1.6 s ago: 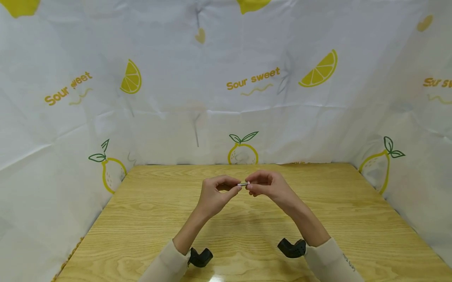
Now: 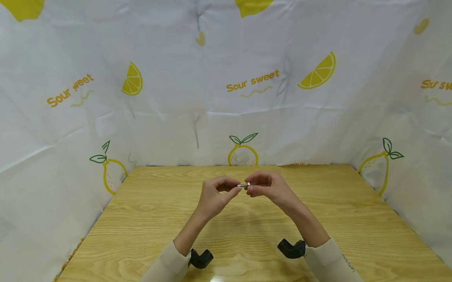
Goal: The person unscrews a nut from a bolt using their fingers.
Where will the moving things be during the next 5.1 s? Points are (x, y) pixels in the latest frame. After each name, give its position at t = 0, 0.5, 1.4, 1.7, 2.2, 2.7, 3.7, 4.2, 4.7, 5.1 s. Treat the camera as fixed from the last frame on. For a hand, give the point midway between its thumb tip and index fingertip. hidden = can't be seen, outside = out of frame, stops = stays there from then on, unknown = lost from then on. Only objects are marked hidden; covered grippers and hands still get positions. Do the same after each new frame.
silver metal bolt: (242, 185) (243, 185) (243, 185) (243, 186) (243, 185) (243, 186) (243, 185) (243, 186) (246, 196) (242, 201)
small silver metal nut: (249, 184) (248, 184) (248, 185) (247, 186) (248, 185) (249, 185) (250, 184) (257, 181) (260, 180) (261, 179)
left hand: (246, 187) (246, 188) (247, 189) (247, 188) (247, 188) (247, 188) (247, 188) (246, 189) (250, 197) (248, 202)
right hand: (252, 186) (252, 186) (252, 185) (252, 186) (252, 185) (253, 185) (253, 186) (260, 183) (264, 180) (266, 180)

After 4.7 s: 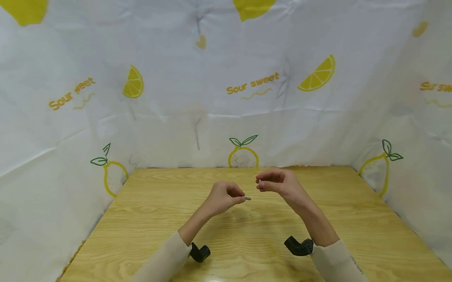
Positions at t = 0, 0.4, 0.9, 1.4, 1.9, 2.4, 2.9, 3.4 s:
silver metal bolt: (246, 198) (242, 203) (241, 207) stops
small silver metal nut: (260, 182) (261, 181) (261, 182) (257, 188) (268, 197) (267, 200) (267, 203) (266, 205)
left hand: (251, 199) (248, 204) (245, 208) (243, 210) (243, 210) (242, 209) (241, 209) (234, 201)
right hand: (264, 182) (266, 182) (265, 183) (262, 189) (272, 201) (271, 207) (270, 207) (275, 197)

